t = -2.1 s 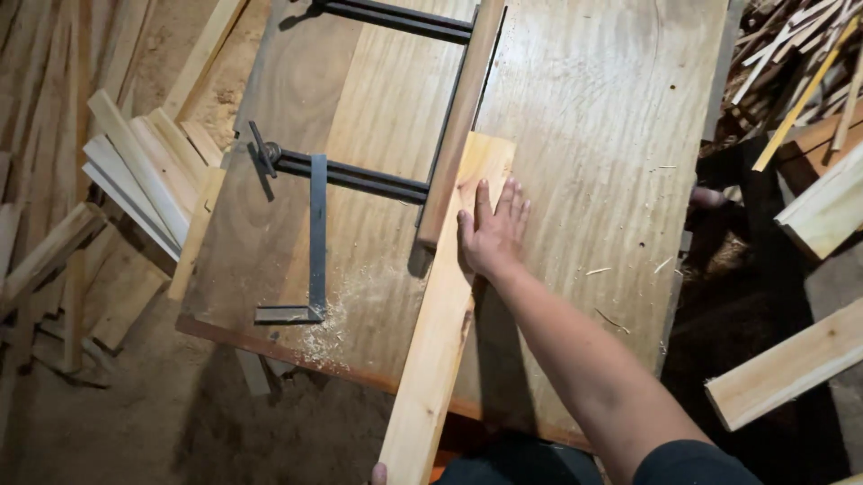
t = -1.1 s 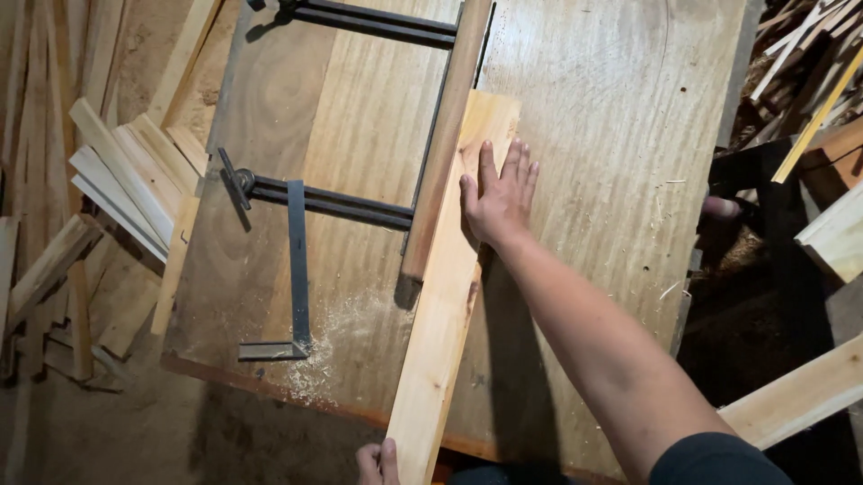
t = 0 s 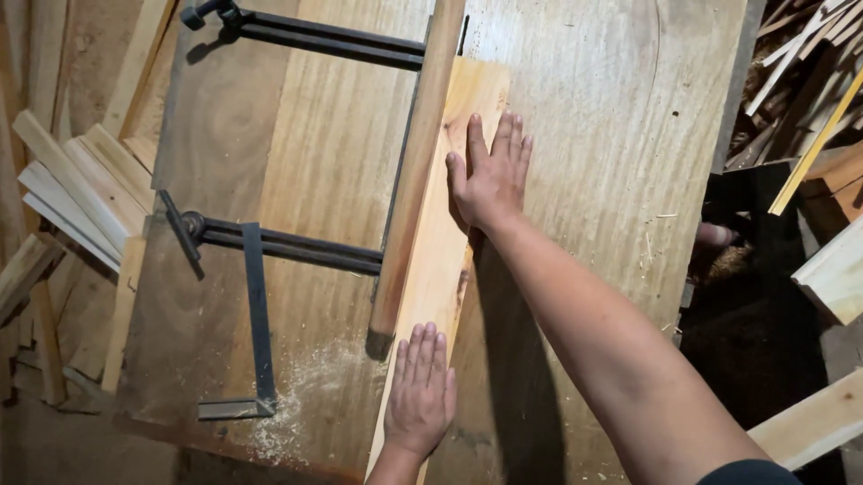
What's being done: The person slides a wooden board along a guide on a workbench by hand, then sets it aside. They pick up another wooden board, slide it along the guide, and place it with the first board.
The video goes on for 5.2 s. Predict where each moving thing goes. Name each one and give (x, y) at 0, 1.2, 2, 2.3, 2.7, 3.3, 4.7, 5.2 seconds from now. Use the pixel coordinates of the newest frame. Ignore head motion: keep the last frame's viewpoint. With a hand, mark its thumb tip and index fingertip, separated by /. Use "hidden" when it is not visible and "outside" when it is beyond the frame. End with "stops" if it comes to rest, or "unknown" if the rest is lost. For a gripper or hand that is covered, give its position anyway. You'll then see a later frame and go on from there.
pale wooden board: (437, 269) (455, 186) (474, 128) (473, 112) (472, 106) (483, 77) (504, 22) (510, 8)
left hand: (450, 372)/(437, 333) (470, 269)/(457, 232) (486, 206)/(474, 168) (485, 189)/(474, 150) (491, 158)/(483, 119) (502, 127)/(498, 93) unknown
right hand: (453, 157)/(479, 116) (467, 61)/(491, 22) (517, 87)/(528, 62) (492, 265)/(490, 245) (431, 307)/(452, 254) (423, 258)/(461, 211) (462, 133)/(479, 94) (482, 85)/(491, 36)

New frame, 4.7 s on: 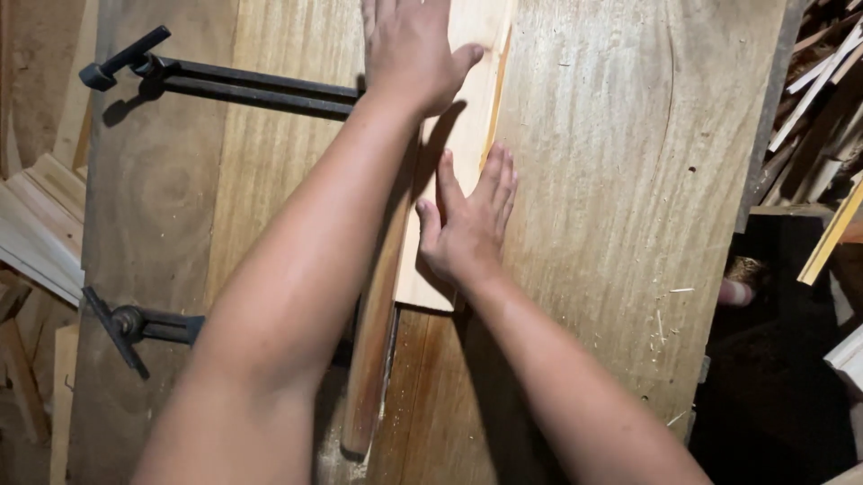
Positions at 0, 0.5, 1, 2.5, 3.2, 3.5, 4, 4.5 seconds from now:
pale wooden board: (472, 67) (482, 41) outside (572, 309) (610, 475) outside outside outside
right hand: (425, 207)/(444, 158) (448, 143)/(458, 80) (449, 74)/(471, 10) outside/(572, 479) outside outside outside outside

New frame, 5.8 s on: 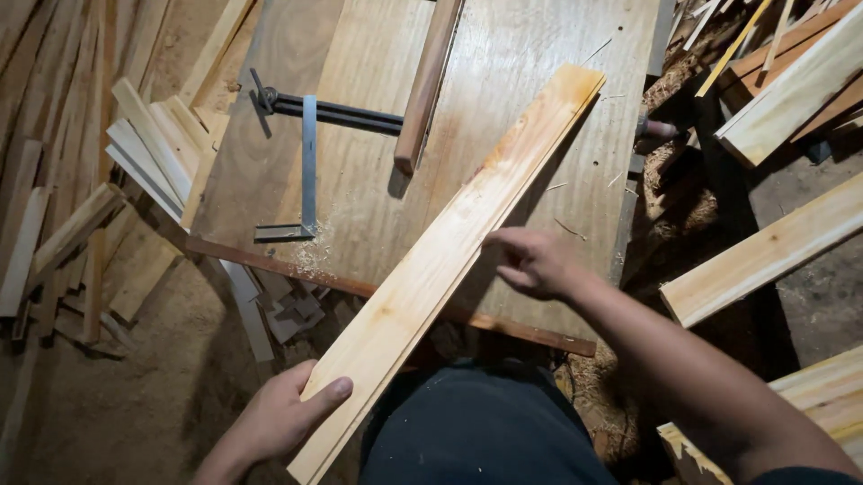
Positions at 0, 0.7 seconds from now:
right hand: (501, 261)/(487, 247) (453, 352)/(456, 340)

